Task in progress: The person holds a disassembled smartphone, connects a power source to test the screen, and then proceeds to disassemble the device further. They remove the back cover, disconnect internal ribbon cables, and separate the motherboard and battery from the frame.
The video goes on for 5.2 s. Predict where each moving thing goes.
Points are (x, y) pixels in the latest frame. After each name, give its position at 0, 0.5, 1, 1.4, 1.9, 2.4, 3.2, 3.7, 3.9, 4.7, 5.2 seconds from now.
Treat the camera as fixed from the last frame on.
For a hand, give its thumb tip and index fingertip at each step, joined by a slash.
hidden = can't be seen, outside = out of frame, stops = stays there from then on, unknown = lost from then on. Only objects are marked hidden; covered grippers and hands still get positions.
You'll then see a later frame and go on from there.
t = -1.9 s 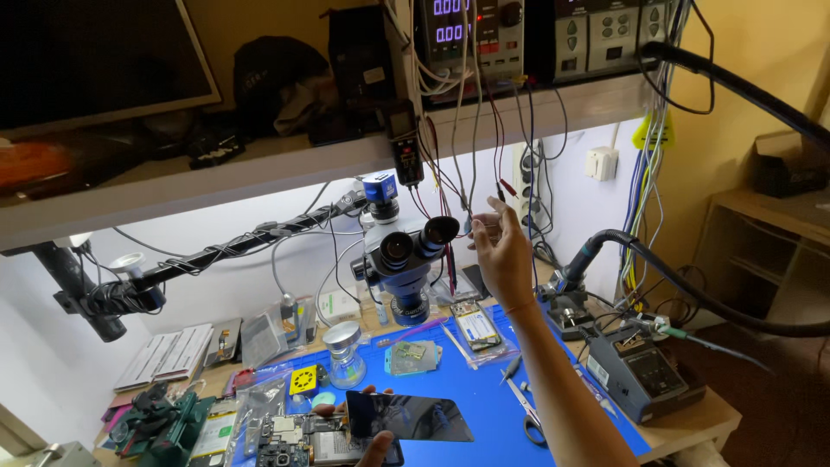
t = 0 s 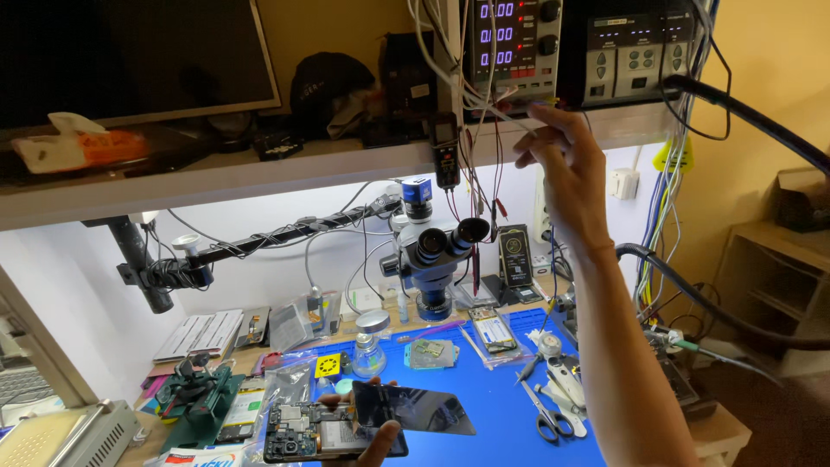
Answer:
opened smartphone with loose black screen: hidden (348, 439) (341, 420) (305, 462) (316, 463) (373, 436) (385, 425) (380, 424) (364, 416) (384, 425) (387, 425)
light grey charging cable: (506, 118) (471, 185) (468, 211) (466, 231) (459, 399) (469, 373) (492, 361) (481, 360) (451, 337) (442, 324) (446, 321)
right hand: (536, 150)/(527, 124) (500, 233)/(479, 216) unknown

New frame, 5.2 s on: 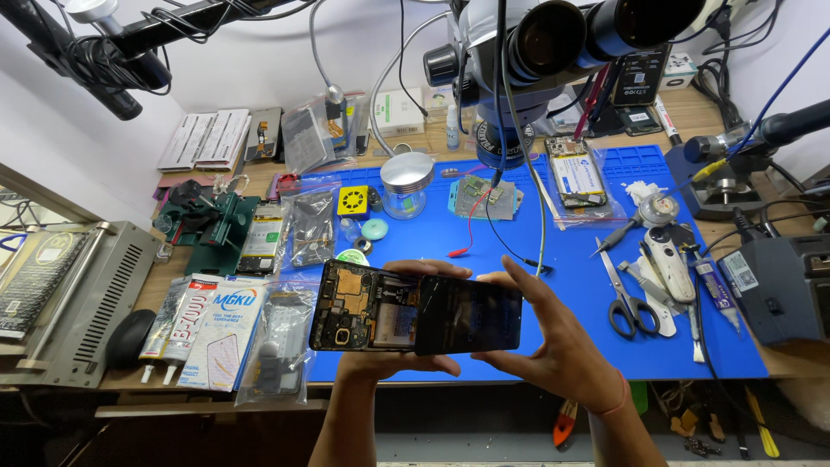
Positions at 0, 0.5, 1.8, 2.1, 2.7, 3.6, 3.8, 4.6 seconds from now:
opened smartphone with loose black screen: (416, 311) (420, 315) (407, 309) (394, 314) (389, 315) (375, 308) (374, 307) (377, 253)
light grey charging cable: (542, 208) (546, 211) (546, 215) (541, 228) (532, 222) (533, 215) (538, 216) (580, 198)
left hand: (449, 379)/(437, 279) (459, 380)/(441, 285) (442, 374)/(425, 276) (426, 386)/(412, 281) (418, 382)/(410, 280) (395, 377)/(394, 276) (388, 377)/(387, 277) (385, 348)/(421, 226)
right hand: (482, 367)/(507, 268) (483, 367)/(508, 271) (564, 357)/(575, 272) (628, 320)/(607, 294) (548, 311)/(534, 311) (519, 327)/(515, 327) (518, 329)/(514, 329) (509, 333)/(504, 329)

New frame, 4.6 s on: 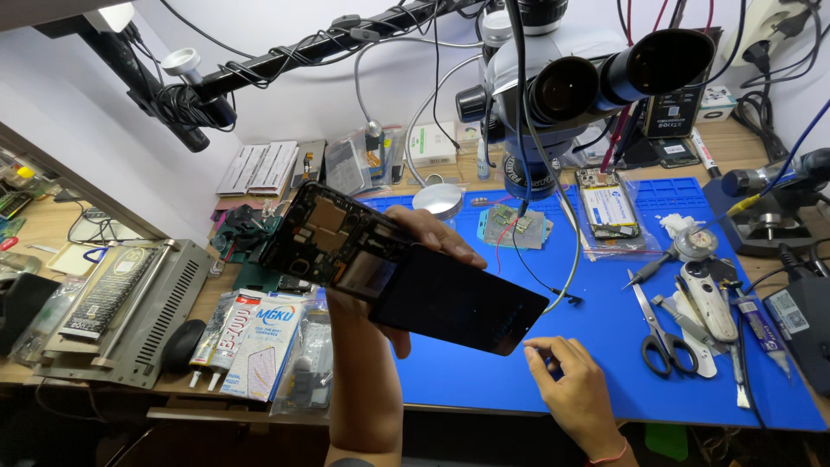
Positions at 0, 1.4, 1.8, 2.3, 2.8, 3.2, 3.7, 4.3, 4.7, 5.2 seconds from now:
opened smartphone with loose black screen: (396, 276) (414, 226) (411, 226) (413, 225) (412, 225) (415, 229) (401, 230) stops
light grey charging cable: (577, 233) (568, 208) stops
left hand: (399, 362)/(434, 254) (405, 299)/(458, 209) (403, 298)/(456, 209) (403, 292)/(458, 209) (407, 298)/(457, 208) (410, 305)/(458, 212) (397, 311)/(443, 215) stops

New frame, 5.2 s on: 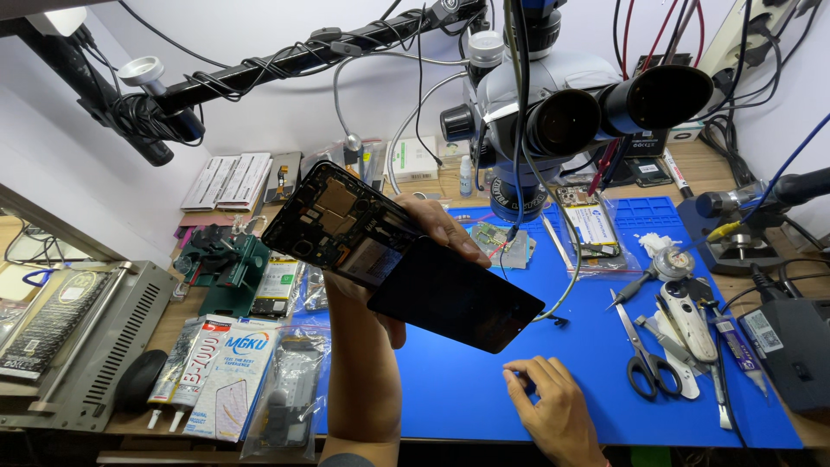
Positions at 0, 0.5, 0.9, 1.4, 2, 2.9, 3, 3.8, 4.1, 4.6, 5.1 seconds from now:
opened smartphone with loose black screen: (396, 263) (392, 261) (387, 257) (411, 273) (401, 328) (382, 360) (385, 358) (398, 351) (409, 346) (400, 351) (370, 357)
light grey charging cable: (578, 244) (567, 241) (563, 243) (611, 265) (569, 282) (574, 302) (573, 300) (558, 290) (555, 279) (556, 278) (556, 294)
left hand: (391, 352)/(442, 245) (375, 327)/(437, 239) (386, 346)/(434, 240) (413, 357)/(452, 246) (418, 395)/(417, 294) (394, 432)/(390, 323) (397, 431)/(393, 321) (415, 424)/(405, 321) (434, 415)/(418, 316) (420, 419)/(409, 317) (380, 437)/(385, 322)
right hand: (509, 383)/(506, 380) (510, 381)/(506, 378) (510, 380)/(508, 380) (511, 375)/(507, 380) (545, 352)/(531, 353) (522, 421)/(549, 361) (502, 424)/(532, 357) (475, 421)/(498, 340) (477, 413)/(496, 330) (486, 417)/(508, 330) (510, 433)/(538, 350)

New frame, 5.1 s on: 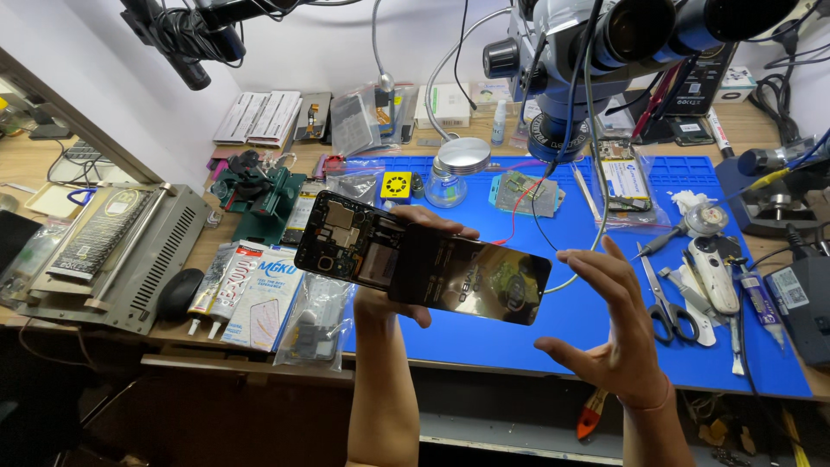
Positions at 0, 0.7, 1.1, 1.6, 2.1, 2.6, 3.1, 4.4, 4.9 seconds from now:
opened smartphone with loose black screen: (415, 262) (420, 261) (426, 237) (455, 257) (464, 276) (465, 276) (443, 261) (415, 297) (432, 298)
light grey charging cable: (604, 208) (605, 207) (622, 211) (630, 214) (640, 223) (637, 227) (601, 212) (563, 229) (563, 229)
left hand: (421, 332)/(431, 232) (426, 332)/(435, 232) (421, 277)/(424, 202) (456, 298)/(441, 221) (463, 337)/(459, 241) (467, 333)/(458, 240) (457, 320)/(427, 227) (418, 329)/(403, 262) (473, 329)/(441, 276)
right hand: (536, 349)/(574, 271) (554, 352)/(587, 280) (576, 331)/(559, 332) (502, 287)/(508, 265) (512, 308)/(537, 282) (517, 311)/(531, 292) (512, 296)/(507, 286) (566, 293)/(556, 258) (476, 349)/(455, 260)

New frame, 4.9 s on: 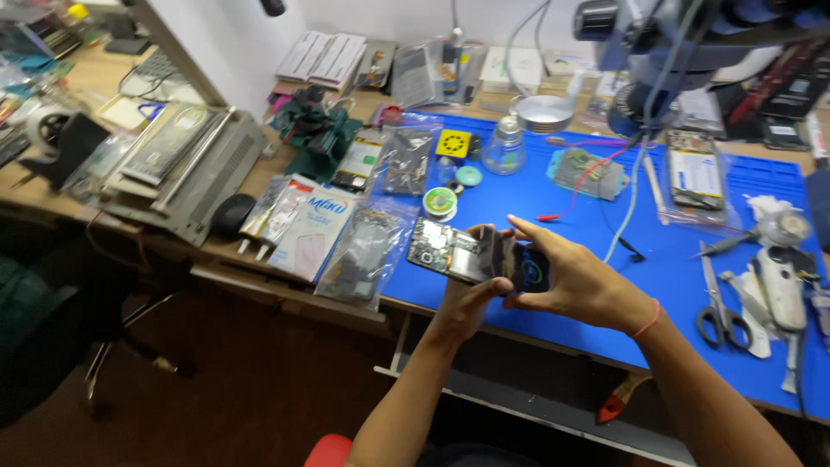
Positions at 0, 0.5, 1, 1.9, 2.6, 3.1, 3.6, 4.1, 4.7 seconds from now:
opened smartphone with loose black screen: (477, 257) (469, 251) (469, 261) (492, 270) (526, 282) (531, 279) (536, 275) (560, 307) (560, 307)
light grey charging cable: (632, 201) (632, 201) (632, 201) (632, 201) (660, 253) (631, 211) (631, 211) (641, 93) (813, 83)
left hand: (515, 293)/(489, 238) (502, 275)/(495, 246) (462, 286)/(477, 278) (470, 305)/(502, 222) (497, 317)/(525, 235) (513, 317)/(539, 250) (518, 314)/(543, 256) (580, 242)/(592, 216) outside
right hand: (514, 313)/(508, 222) (504, 299)/(498, 223) (500, 307)/(499, 237) (503, 312)/(504, 232) (664, 241)/(675, 241) (538, 320)/(549, 248) (557, 292)/(570, 242) (640, 157)/(638, 118) outside

